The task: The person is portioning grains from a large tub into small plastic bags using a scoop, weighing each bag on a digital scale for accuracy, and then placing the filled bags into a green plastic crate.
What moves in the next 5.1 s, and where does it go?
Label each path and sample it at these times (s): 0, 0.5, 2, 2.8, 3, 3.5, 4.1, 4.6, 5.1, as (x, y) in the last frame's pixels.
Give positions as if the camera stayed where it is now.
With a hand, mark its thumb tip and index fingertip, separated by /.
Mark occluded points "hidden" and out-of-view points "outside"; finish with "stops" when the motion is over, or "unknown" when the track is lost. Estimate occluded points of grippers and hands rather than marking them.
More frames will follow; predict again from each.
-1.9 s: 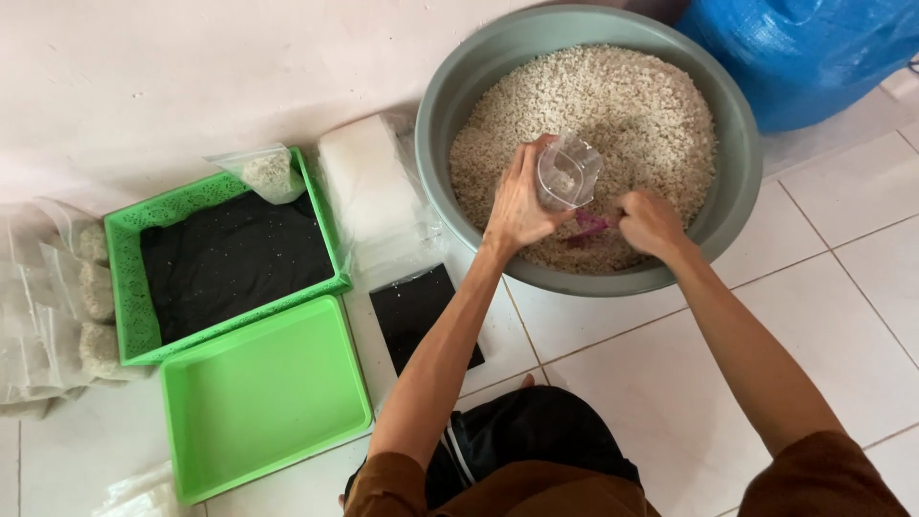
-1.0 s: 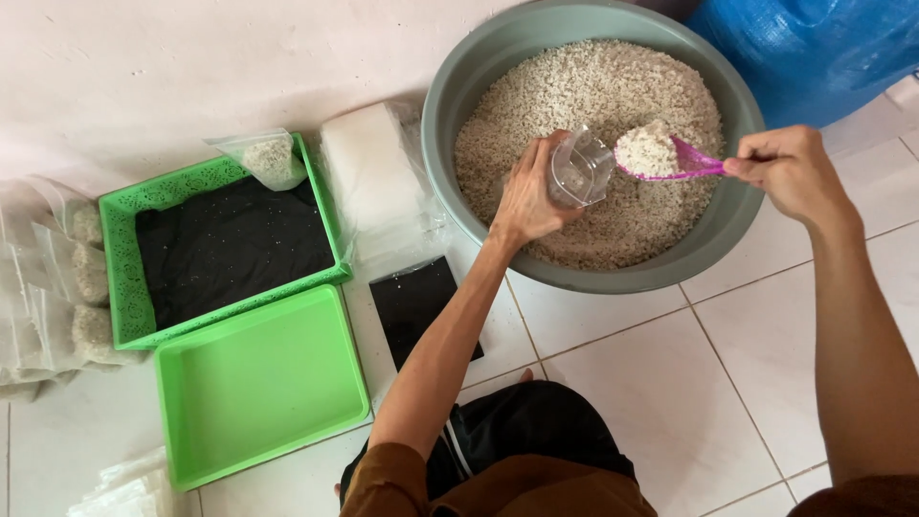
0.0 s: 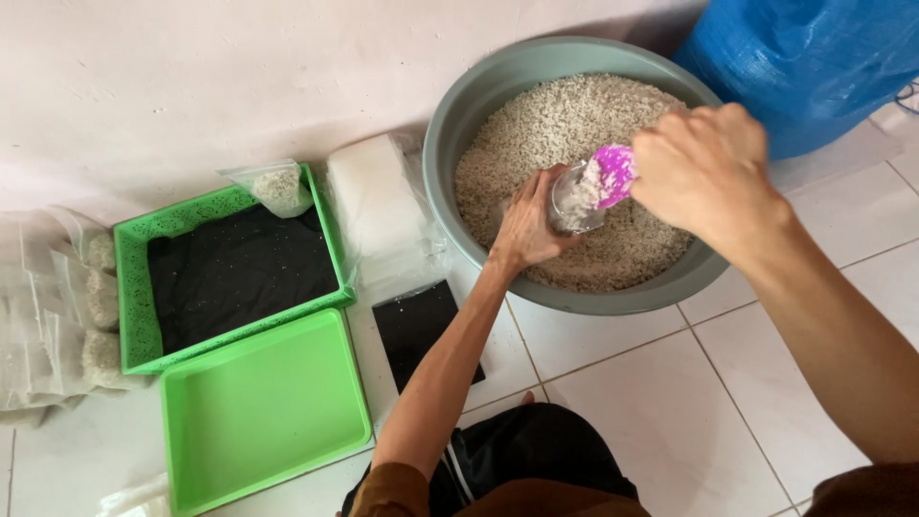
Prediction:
magenta plastic scoop: (619, 172) (615, 232) (646, 195) (621, 170) (640, 175) (602, 245) (596, 262) stops
small clear zip bag of grains: (577, 200) (571, 195) (559, 186) (560, 190) (556, 187) (516, 179) (431, 295) (447, 316) (442, 333)
left hand: (580, 238)/(564, 167) (577, 226)/(562, 164) (568, 219)/(540, 154) (573, 225)/(540, 157) (567, 220)/(535, 155) (540, 212)/(491, 144) (463, 308)/(420, 258) (466, 349)/(425, 282) (449, 386)/(410, 323)
right hand: (677, 155)/(688, 183) (642, 233)/(655, 238) (679, 200)/(676, 204) (668, 148)/(671, 169) (691, 176)/(688, 192) (642, 251)/(629, 245) (455, 338)/(463, 256) (443, 388)/(426, 328) (456, 375)/(442, 333)

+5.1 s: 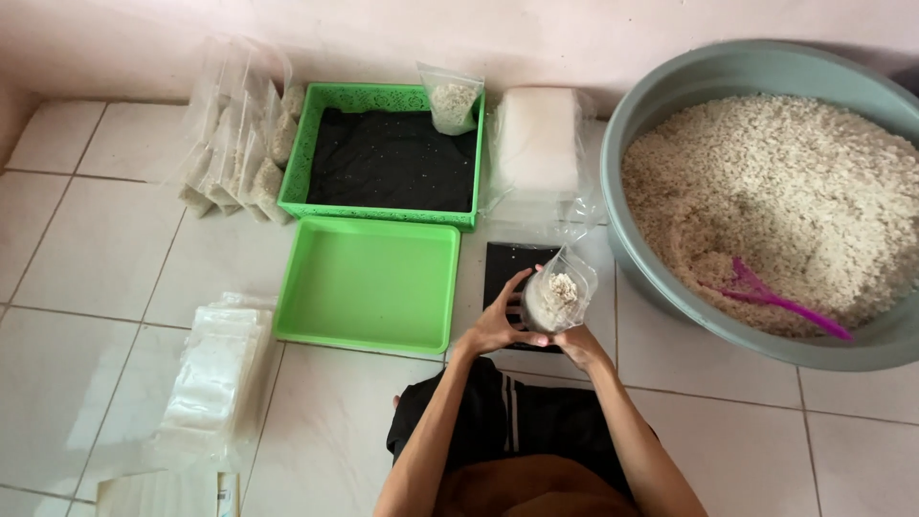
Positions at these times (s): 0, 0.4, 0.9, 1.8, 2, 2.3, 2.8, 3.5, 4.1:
small clear zip bag of grains: (557, 293) (555, 298) (543, 296) (541, 285) (552, 283) (556, 276) (547, 269) (516, 298) (529, 298)
left hand: (549, 343)/(532, 270) (542, 340)/(527, 279) (545, 333)/(529, 274) (540, 322)/(517, 276) (542, 318)/(519, 275) (534, 304)/(519, 268) (535, 301)/(513, 268) (551, 322)/(518, 271) (547, 331)/(521, 270)
right hand: (552, 338)/(551, 294) (528, 339)/(542, 291) (532, 328)/(533, 288) (512, 327)/(551, 283) (530, 308)/(555, 280) (544, 299)/(557, 270) (538, 303)/(562, 261) (561, 302)/(555, 277) (547, 307)/(543, 294)

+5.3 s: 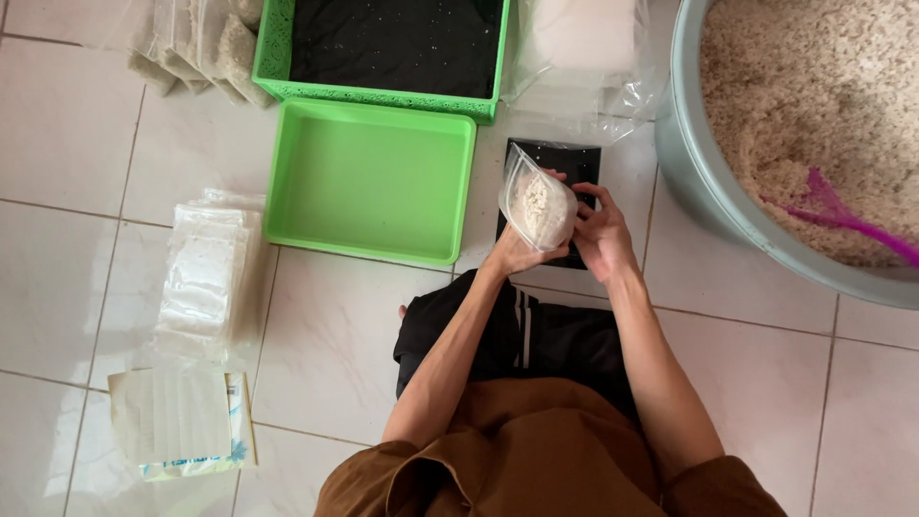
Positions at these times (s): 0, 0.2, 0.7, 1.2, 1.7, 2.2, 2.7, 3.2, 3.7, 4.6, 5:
magenta plastic scoop: (834, 211) (834, 211) (834, 211) (834, 211) (834, 211) (834, 211) (834, 211) (834, 211) (837, 207) (860, 174) (844, 192)
small clear zip bag of grains: (538, 204) (546, 210) (573, 207) (579, 182) (585, 189) (574, 184) (575, 180) (575, 193) (576, 194) (580, 182) (581, 187)
left hand: (572, 246)/(565, 187) (576, 260)/(568, 195) (563, 248)/(567, 183) (550, 202)/(556, 170) (536, 197)/(539, 198) (530, 195)/(537, 189) (524, 192)/(538, 183) (512, 213)/(531, 177) (549, 227)/(520, 175) (601, 210)/(572, 141) (626, 211)/(567, 131)
right hand: (573, 217)/(579, 187) (571, 220)/(576, 186) (563, 247)/(572, 174) (552, 197)/(594, 171) (562, 219)/(591, 170) (556, 216)/(589, 173) (554, 212)/(587, 171) (573, 230)/(606, 171) (881, 253)/(894, 214) (900, 213)/(901, 212) (896, 231)/(896, 217)

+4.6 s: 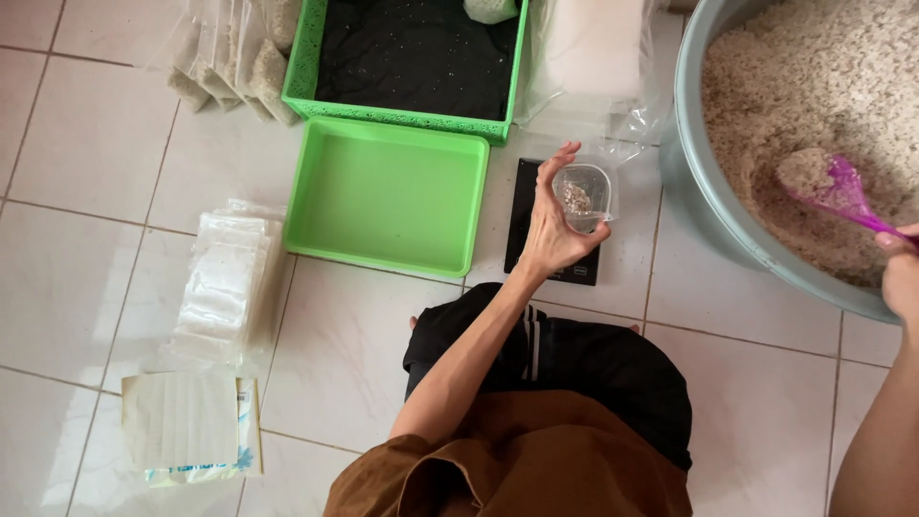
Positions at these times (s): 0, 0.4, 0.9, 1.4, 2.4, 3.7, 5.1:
magenta plastic scoop: (850, 200) (834, 213) (825, 169) (699, 178) (645, 172) (827, 189) (668, 171)
left hand: (601, 221)/(573, 156) (624, 221)/(568, 146) (617, 211)/(566, 155) (624, 213)/(577, 154) (626, 216)/(572, 147) (615, 219)/(565, 145) (616, 228)/(558, 143)
right hand: (891, 236)/(892, 235) (884, 248)/(883, 235) (856, 210)/(873, 211) (772, 197)/(772, 212) (700, 199)/(690, 192) (875, 221)/(877, 208) (715, 200)/(729, 200)

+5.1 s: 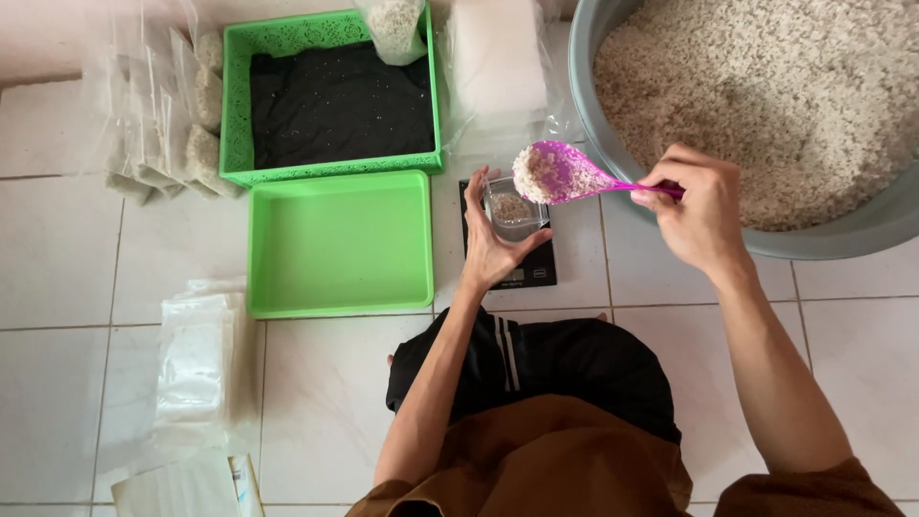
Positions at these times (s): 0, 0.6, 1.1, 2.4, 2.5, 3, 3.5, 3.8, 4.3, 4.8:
magenta plastic scoop: (583, 177) (701, 142) (588, 180) (563, 189) (563, 189) (681, 147) (719, 182) stops
small clear zip bag of grains: (513, 208) (517, 203) (513, 208) (514, 213) (513, 215) (514, 205) (513, 212) (510, 213) (509, 221) (510, 228)
left hand: (555, 235)/(486, 170) (549, 243)/(481, 171) (557, 231)/(482, 168) (558, 229)/(491, 166) (558, 229)/(493, 166) (514, 225)/(471, 170) (493, 196)/(490, 176) (495, 201)/(487, 189) (482, 209)/(485, 206) (478, 208)/(488, 210)
right hand: (630, 194)/(641, 192) (765, 165)/(762, 166) (634, 192)/(642, 195) (638, 198)/(628, 210) (637, 196)/(627, 208) (739, 187)/(744, 182) (625, 205)/(615, 202) (529, 226)/(539, 219) (553, 203)/(548, 204) (556, 197)/(550, 210)

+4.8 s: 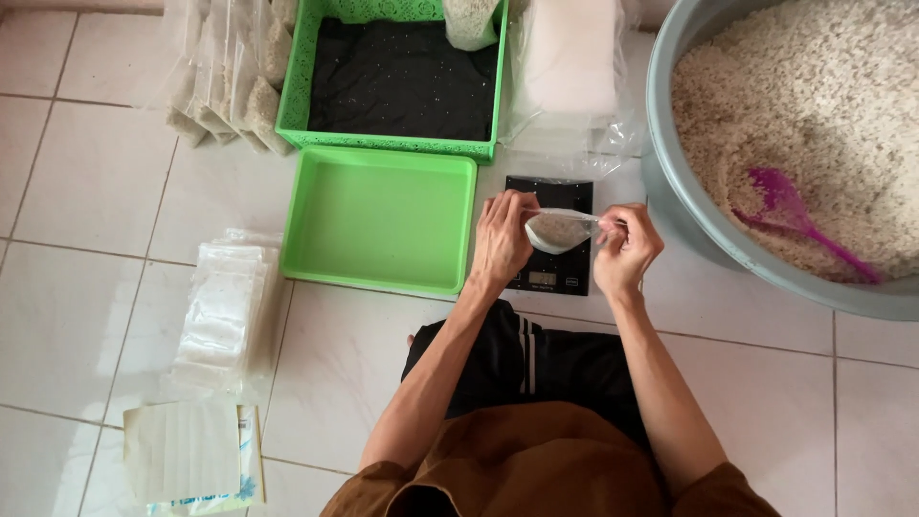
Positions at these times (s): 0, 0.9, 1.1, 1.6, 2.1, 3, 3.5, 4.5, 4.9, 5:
small clear zip bag of grains: (559, 230) (564, 232) (565, 232) (564, 234) (564, 235) (558, 235) (552, 222) (562, 218) (550, 200) (537, 170)
left hand: (529, 204)/(539, 207) (563, 222)/(561, 214) (563, 216)/(565, 216) (561, 212)/(556, 214) (564, 214)/(556, 216) (555, 211)/(553, 215) (543, 215)/(539, 181) (546, 207)/(554, 197) (537, 170)/(539, 171) (517, 129)/(524, 132)
right hand: (612, 205)/(603, 218) (588, 215)/(584, 221) (581, 219)/(574, 220) (580, 214)/(571, 222) (581, 211)/(579, 226) (588, 216)/(583, 227) (601, 211)/(590, 220) (572, 203)/(583, 194) (566, 271)/(569, 268) (557, 275)/(556, 275)

